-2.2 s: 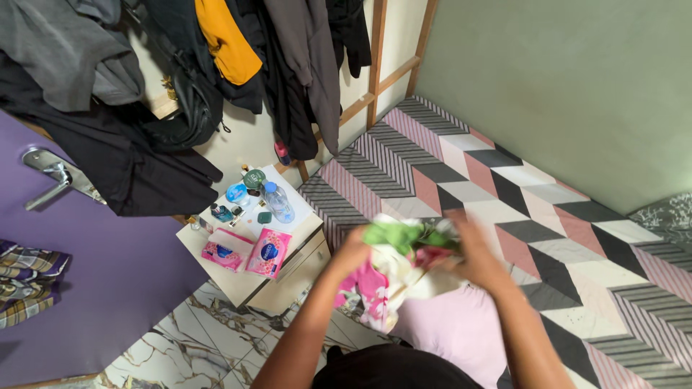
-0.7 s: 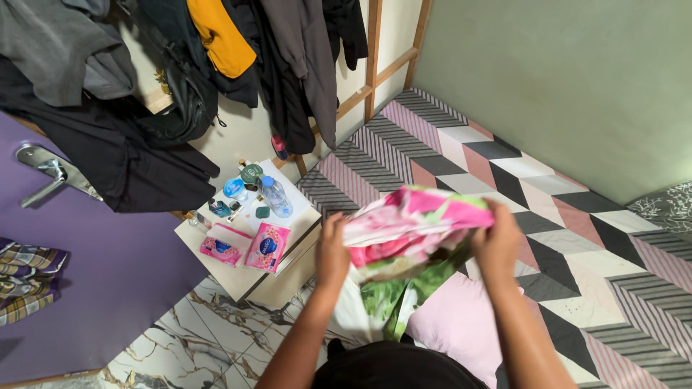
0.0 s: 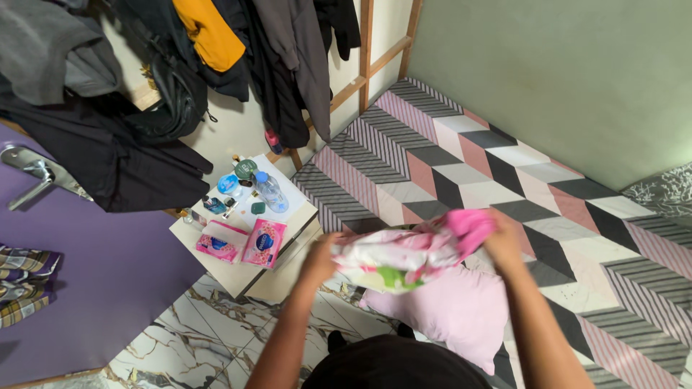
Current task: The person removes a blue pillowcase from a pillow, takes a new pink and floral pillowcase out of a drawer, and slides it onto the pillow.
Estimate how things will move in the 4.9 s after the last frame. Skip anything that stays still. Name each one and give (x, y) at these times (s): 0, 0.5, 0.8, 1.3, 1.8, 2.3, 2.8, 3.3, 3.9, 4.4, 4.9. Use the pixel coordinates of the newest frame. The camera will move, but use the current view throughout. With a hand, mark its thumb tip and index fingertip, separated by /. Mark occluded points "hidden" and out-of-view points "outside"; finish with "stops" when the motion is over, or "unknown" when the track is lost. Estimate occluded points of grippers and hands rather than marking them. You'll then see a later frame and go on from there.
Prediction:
pink floral pillowcase: (409, 255) (419, 283) (435, 274) (404, 240) (417, 261) (398, 272) (397, 274) (397, 261) (406, 272) (374, 250) (387, 269)
left hand: (346, 263)/(347, 235) (378, 282)/(369, 236) (394, 244)/(398, 238) (380, 214)/(393, 208) (353, 250)/(352, 243) (401, 256)/(403, 246) (351, 259)/(349, 250) (374, 234)/(391, 232) (363, 243)/(368, 238) (369, 234)/(382, 231) (387, 251)/(384, 228)
right hand: (479, 225)/(473, 216) (461, 216)/(462, 203) (440, 243)/(427, 227) (437, 220)/(443, 208) (506, 207)/(495, 203) (422, 309)/(413, 273) (435, 243)/(425, 247) (428, 262)/(431, 240) (466, 240)/(456, 231) (408, 272)/(407, 234) (406, 255)/(393, 224)

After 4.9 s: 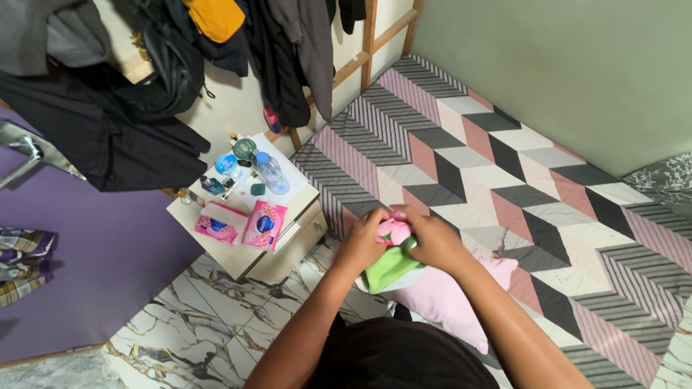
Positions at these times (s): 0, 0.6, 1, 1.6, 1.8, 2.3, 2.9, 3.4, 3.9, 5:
pink floral pillowcase: (391, 257) (410, 251) (401, 214) (429, 258) (414, 241) (416, 243) (397, 241) (419, 227) (427, 255) (375, 297)
left hand: (391, 238)/(389, 215) (324, 240)/(326, 227) (328, 234)/(327, 217) (332, 250)/(324, 235) (326, 240)/(324, 233) (334, 245)/(327, 232) (397, 253)/(404, 228) (318, 228)/(323, 218) (361, 239)/(370, 214) (332, 282)/(343, 268)
right hand: (411, 243)/(398, 211) (455, 238)/(462, 221) (446, 261)/(447, 246) (508, 249)/(496, 240) (492, 251)/(484, 239) (503, 216)/(501, 219) (413, 272)/(409, 244) (530, 208)/(533, 202) (475, 287)/(482, 255) (430, 308)/(433, 294)

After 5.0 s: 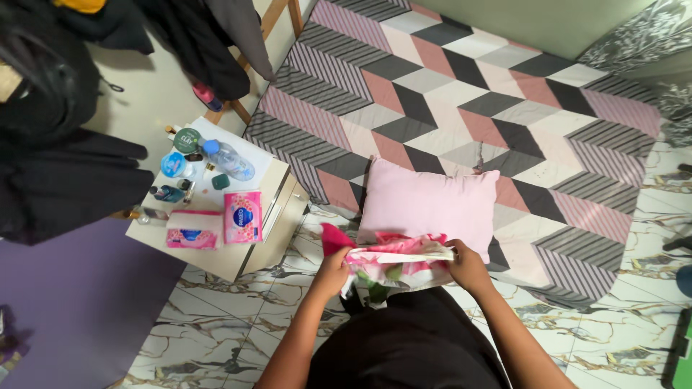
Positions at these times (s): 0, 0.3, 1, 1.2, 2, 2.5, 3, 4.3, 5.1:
pink floral pillowcase: (391, 265) (378, 241) (344, 224) (346, 231) (337, 155) (358, 203) (396, 262) (539, 202) (535, 196)
pale pink pillow: (428, 210) (428, 210) (430, 209) (430, 209) (500, 223) (458, 292) (517, 333) (543, 296) (568, 296)
left hand: (345, 264)/(351, 247) (340, 248)/(341, 241) (319, 246)/(321, 245) (323, 247)/(328, 253) (332, 174)/(336, 168) (352, 196)/(359, 187) (419, 230)/(425, 221) (523, 228)/(525, 224) (556, 275)/(596, 275)
right hand: (446, 260)/(446, 245) (425, 236)/(423, 231) (409, 203)/(415, 185) (416, 203)/(417, 205) (532, 273)/(536, 258) (529, 351)/(529, 336) outside/(571, 378) (551, 298)/(581, 295) (533, 257)/(563, 230)

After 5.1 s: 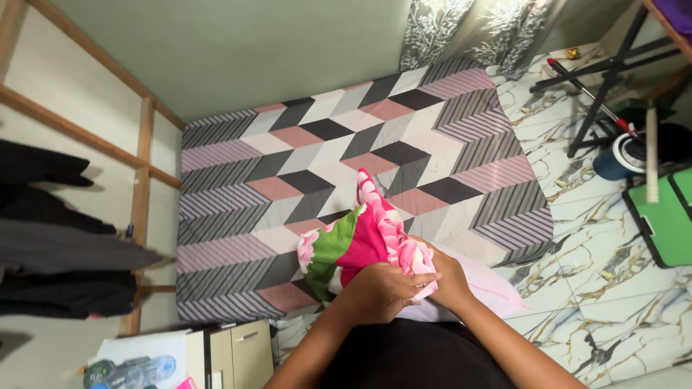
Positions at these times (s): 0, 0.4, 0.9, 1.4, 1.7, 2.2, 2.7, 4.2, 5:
pink floral pillowcase: (365, 240) (380, 217) (384, 216) (384, 206) (373, 215) (361, 255) (366, 254) (399, 222) (429, 203)
pale pink pillow: (454, 290) (426, 276) (420, 274) (433, 263) (441, 272) (430, 276) (434, 279) (476, 285) (432, 286)
left hand: (413, 300)/(433, 280) (320, 255)/(320, 244) (314, 245)/(309, 235) (383, 264)/(361, 235) (400, 239)/(395, 220) (407, 257)/(409, 246) (414, 300)/(422, 288) (448, 269)/(454, 266) (354, 256)/(336, 232)
right hand: (410, 277)/(412, 241) (431, 250)/(435, 231) (454, 239)/(454, 220) (439, 221)/(445, 205) (430, 248)/(428, 231) (422, 286)/(443, 260) (400, 281)/(398, 259) (446, 250)/(480, 233) (495, 194)/(485, 186)

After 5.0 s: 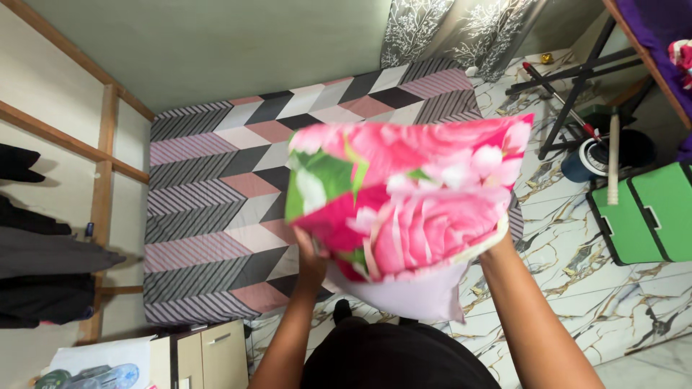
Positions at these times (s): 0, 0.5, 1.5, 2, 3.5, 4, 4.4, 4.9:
pink floral pillowcase: (405, 194) (398, 200) (418, 208) (418, 166) (361, 190) (352, 187) (337, 168) (335, 184)
pale pink pillow: (405, 279) (407, 275) (422, 277) (413, 263) (358, 261) (356, 257) (347, 258) (343, 275)
left hand: (330, 248)/(312, 223) (260, 172)/(273, 160) (332, 225)/(337, 212) (350, 216)/(349, 212) (344, 243)/(345, 234) (341, 241)/(338, 227) (335, 227)/(319, 206) (337, 272)/(337, 266)
right hand: (470, 187)/(460, 179) (457, 213)/(454, 192) (486, 194)/(471, 180) (494, 175)/(495, 166) (347, 250)/(352, 230) (333, 277)/(348, 237) (346, 249)/(345, 217) (359, 235)/(359, 224)

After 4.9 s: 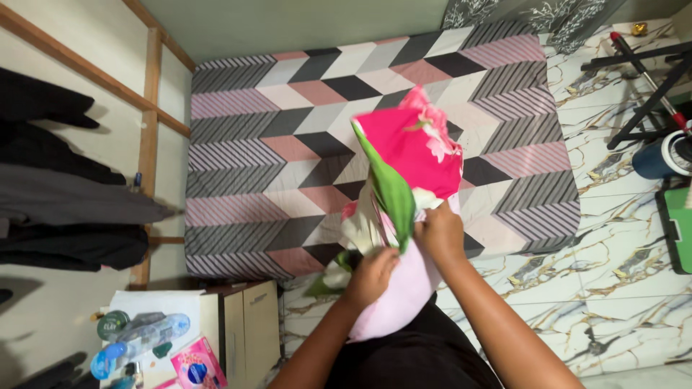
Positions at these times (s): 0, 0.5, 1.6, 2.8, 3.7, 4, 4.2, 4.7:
pink floral pillowcase: (402, 168) (411, 167) (415, 179) (438, 235) (403, 217) (407, 215) (383, 227) (419, 210)
pale pink pillow: (402, 265) (403, 263) (383, 264) (442, 285) (435, 284) (433, 281) (428, 278) (449, 276)
left hand: (397, 262)/(397, 256) (403, 229)/(392, 212) (382, 241)/(370, 220) (406, 253)/(407, 242) (385, 240)/(380, 237) (414, 227)/(407, 227) (423, 227)/(418, 227) (380, 233)/(380, 213)
right hand: (420, 225)/(423, 213) (406, 245)/(407, 216) (402, 233)/(401, 219) (505, 255)/(509, 252) (451, 280)/(441, 260) (445, 279)/(434, 259) (437, 269)/(428, 249) (477, 270)/(468, 254)

